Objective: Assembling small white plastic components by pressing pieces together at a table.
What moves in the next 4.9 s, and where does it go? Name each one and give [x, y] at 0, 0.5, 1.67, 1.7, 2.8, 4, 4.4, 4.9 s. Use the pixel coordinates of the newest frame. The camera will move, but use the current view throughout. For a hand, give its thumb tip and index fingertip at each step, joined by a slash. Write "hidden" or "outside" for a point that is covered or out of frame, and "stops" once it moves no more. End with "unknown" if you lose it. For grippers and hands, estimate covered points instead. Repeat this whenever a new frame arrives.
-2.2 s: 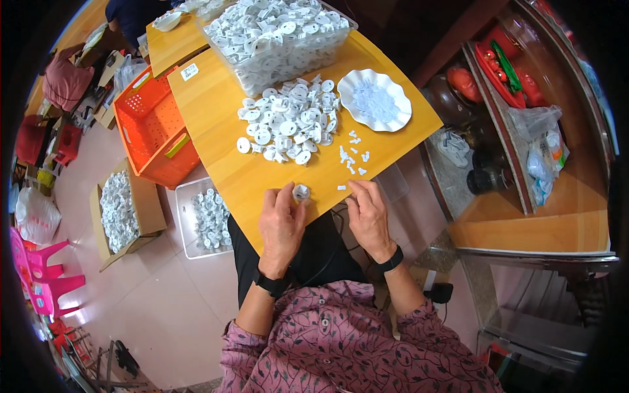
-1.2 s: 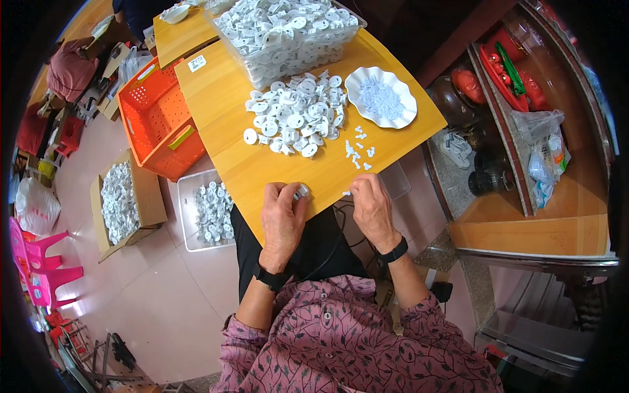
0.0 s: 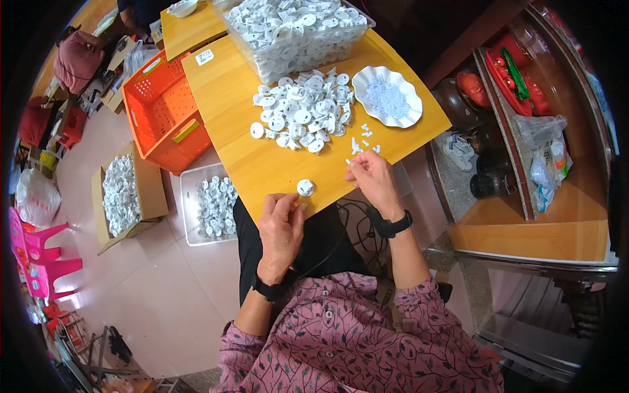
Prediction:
round white plastic cap: [306, 188] [307, 187] [306, 188] [306, 188] [301, 199] [309, 209] [320, 209] [316, 211]
small white plastic pin: [349, 162] [357, 175] hidden hidden [323, 206] [319, 207] [326, 210] [322, 213]
left hand: [301, 208]/[297, 197] [310, 194]/[301, 176] [314, 206]/[318, 209] [314, 207]/[319, 210] [289, 201]/[301, 186] [303, 212]/[308, 189] [311, 215]/[313, 195] [311, 222]/[313, 199]
right hand: [352, 163]/[354, 166] [361, 177]/[360, 177] [324, 212]/[325, 210] [325, 211]/[325, 210] [330, 210]/[331, 206] [326, 212]/[329, 208] [331, 213]/[335, 208] [329, 214]/[334, 210]

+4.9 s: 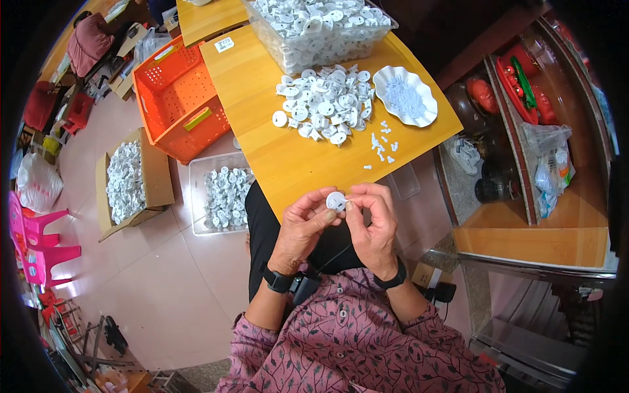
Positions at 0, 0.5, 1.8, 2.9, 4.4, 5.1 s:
right hand: [350, 204]/[356, 201] [344, 207]/[350, 202] [342, 209]/[347, 204] [340, 210]/[346, 208] stops

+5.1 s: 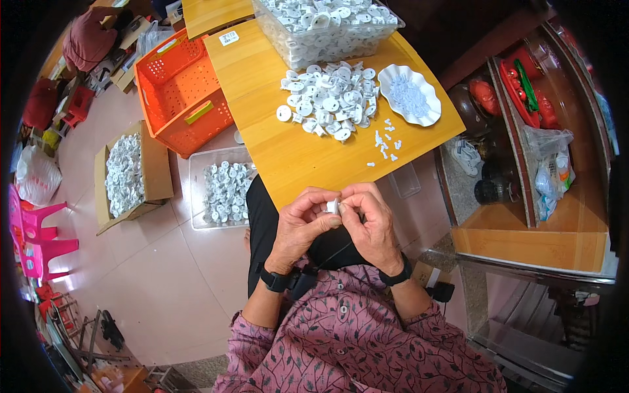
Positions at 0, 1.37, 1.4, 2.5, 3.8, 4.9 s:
round white plastic cap: [333, 206] [334, 218] [334, 220] [280, 195] [300, 210] [318, 213]
left hand: [338, 220]/[336, 197] [338, 232]/[337, 207] [337, 233]/[337, 207] [277, 205]/[279, 181] [294, 225]/[293, 192] [316, 229]/[316, 201]
right hand: [344, 208]/[349, 206] [349, 219]/[348, 219] [349, 220]/[347, 220] [320, 299]/[314, 296] [327, 218]/[327, 208] [329, 214]/[332, 210]

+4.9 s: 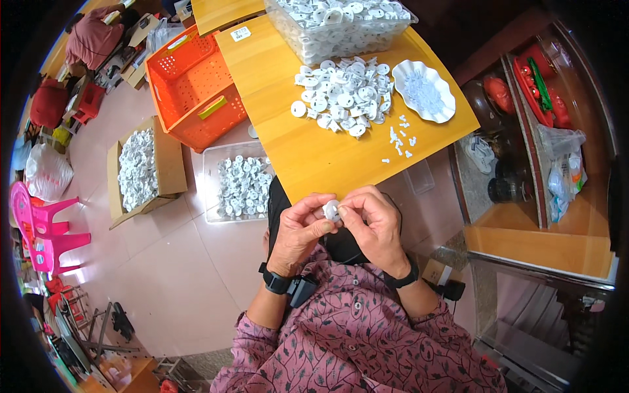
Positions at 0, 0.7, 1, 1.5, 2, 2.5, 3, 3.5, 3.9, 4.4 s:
round white plastic cap: [332, 209] [332, 211] [333, 212] [333, 212] [336, 212] [300, 200] hidden hidden hidden hidden
round white plastic cap: [358, 131] [358, 131] [358, 131] [358, 131] [358, 131] [358, 131] [358, 131] [358, 131] [357, 132] [361, 161]
left hand: [329, 225]/[330, 197] [325, 225]/[331, 197] [327, 226]/[331, 197] [331, 226]/[334, 198] [337, 227]/[338, 200] [304, 210]/[299, 189] [235, 187]/[226, 183] [346, 146]/[346, 135] [359, 139]/[356, 133] [360, 168]/[357, 149]
right hand: [343, 210]/[346, 206] [345, 212]/[346, 210] [343, 213]/[345, 210] [345, 213]/[346, 211] [346, 214]/[348, 212] [338, 214]/[340, 211] [390, 179]/[391, 174] [390, 183]/[388, 166] [390, 185]/[388, 174] [388, 183]/[390, 179]

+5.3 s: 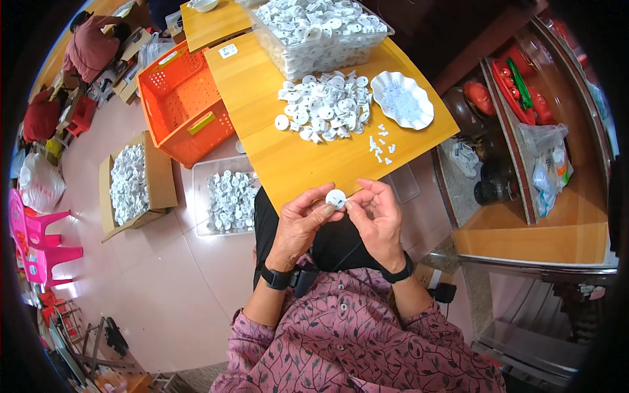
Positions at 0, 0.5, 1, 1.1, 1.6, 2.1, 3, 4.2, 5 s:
round white plastic cap: hidden hidden hidden hidden [316, 137] [316, 137] [316, 137] [316, 137] [319, 153]
left hand: [329, 206]/[331, 185] [332, 215]/[332, 191] [335, 220]/[335, 196] [336, 221]/[335, 198] [334, 222]/[334, 201] [334, 221]/[332, 199] [332, 220]/[331, 199] [304, 153]/[301, 141] [317, 157]/[314, 149]
right hand: [350, 203]/[359, 183] [347, 207]/[357, 182] [347, 209]/[353, 185] [348, 210]/[352, 187] [343, 210]/[350, 191] [343, 212]/[348, 207] [341, 209]/[343, 209] [369, 191]/[371, 184] [392, 169]/[390, 152]

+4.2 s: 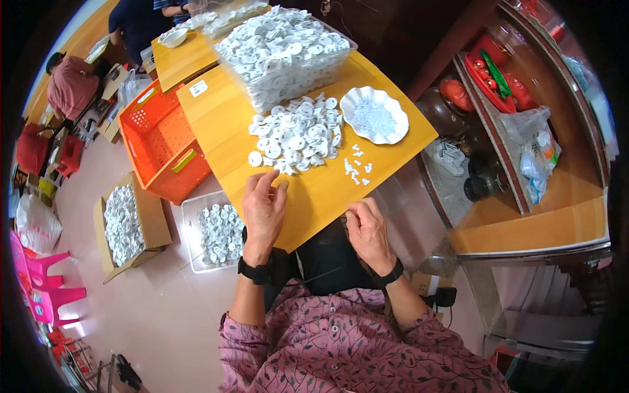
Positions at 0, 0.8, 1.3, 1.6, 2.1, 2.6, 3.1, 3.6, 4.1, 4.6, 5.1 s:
round white plastic cap: [291, 170] [296, 185] [299, 209] [299, 218] [301, 220] [301, 220] [298, 219] [294, 221] [301, 226] [307, 230] [311, 233]
small white plastic pin: hidden hidden hidden hidden [346, 176] [346, 176] [346, 176] [346, 176] [334, 203] [339, 210] [327, 218]
bunch of small white pins: [357, 167] [357, 167] [354, 171] [352, 174] [353, 182] [355, 187] [359, 175] stops
left hand: [282, 186]/[277, 174] [296, 187]/[292, 179] [300, 211]/[297, 205] [301, 218]/[299, 211] [302, 222]/[299, 213] [301, 222]/[300, 213] [299, 222]/[298, 212] [294, 224]/[295, 212] [288, 229]/[299, 214] [293, 231]/[303, 218] [299, 234]/[307, 221]
right hand: [351, 214]/[352, 207] [373, 188]/[369, 171] [366, 167]/[356, 149] [365, 177]/[354, 164] [361, 185]/[353, 177] [361, 188]/[354, 177] [360, 197]/[353, 185] [352, 214]/[344, 197] [351, 215]/[343, 203] [352, 213]/[348, 208] [352, 210]/[350, 205]

